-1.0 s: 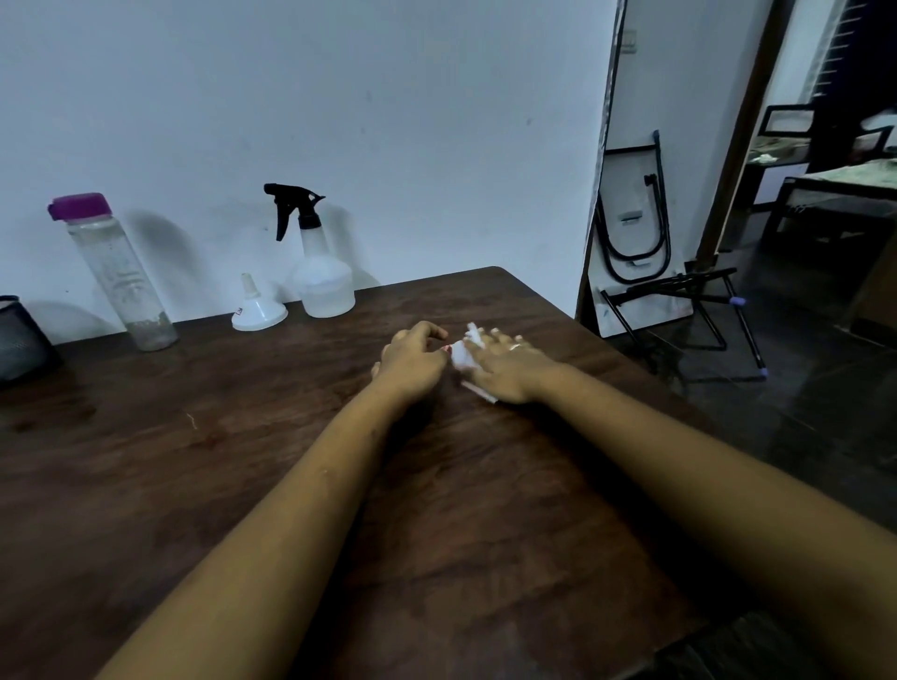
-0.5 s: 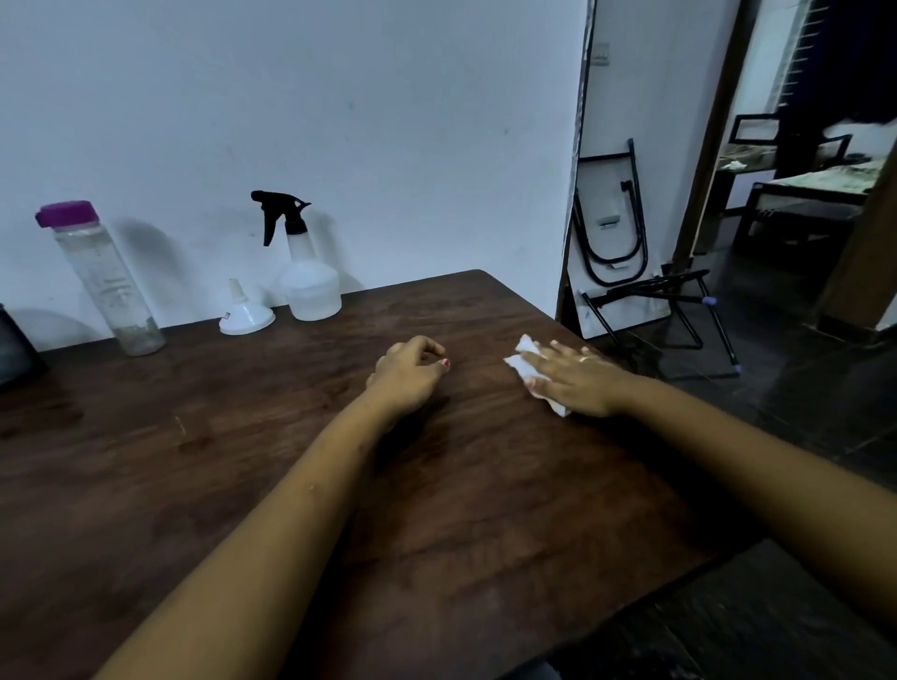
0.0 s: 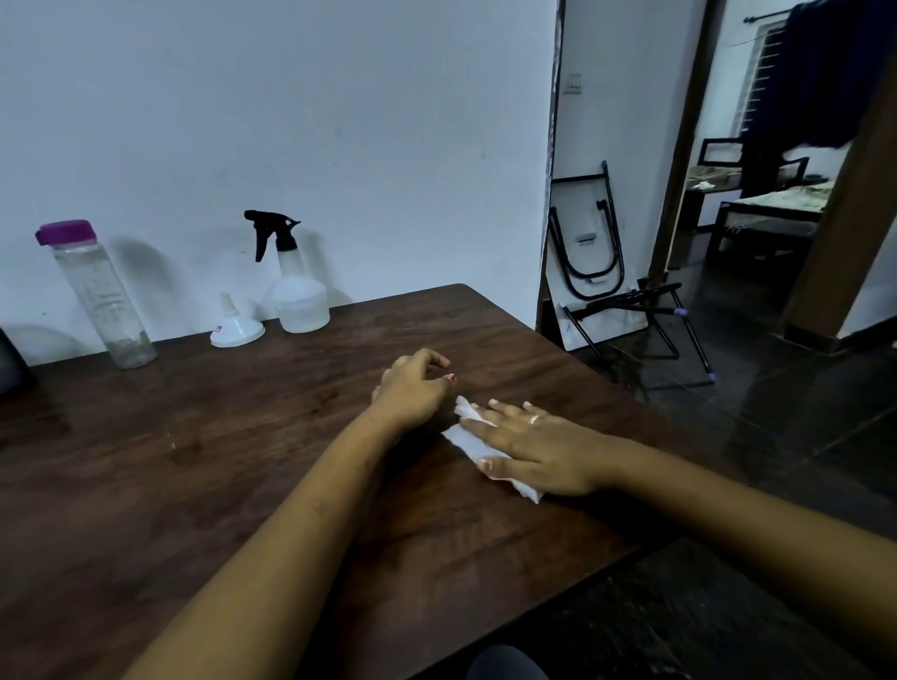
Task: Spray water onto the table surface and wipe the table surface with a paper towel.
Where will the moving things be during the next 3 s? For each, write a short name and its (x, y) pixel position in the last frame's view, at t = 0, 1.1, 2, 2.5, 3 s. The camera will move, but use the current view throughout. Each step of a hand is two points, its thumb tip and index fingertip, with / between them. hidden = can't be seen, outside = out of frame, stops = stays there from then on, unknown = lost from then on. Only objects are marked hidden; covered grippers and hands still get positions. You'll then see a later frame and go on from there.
white paper towel: (485, 449) (402, 402) (873, 660) outside outside
left hand: (453, 373)/(452, 365) (382, 377)/(387, 374) (780, 596)/(776, 582) outside outside
right hand: (481, 460)/(462, 411) (392, 407)/(391, 371) (787, 578)/(777, 577) outside outside

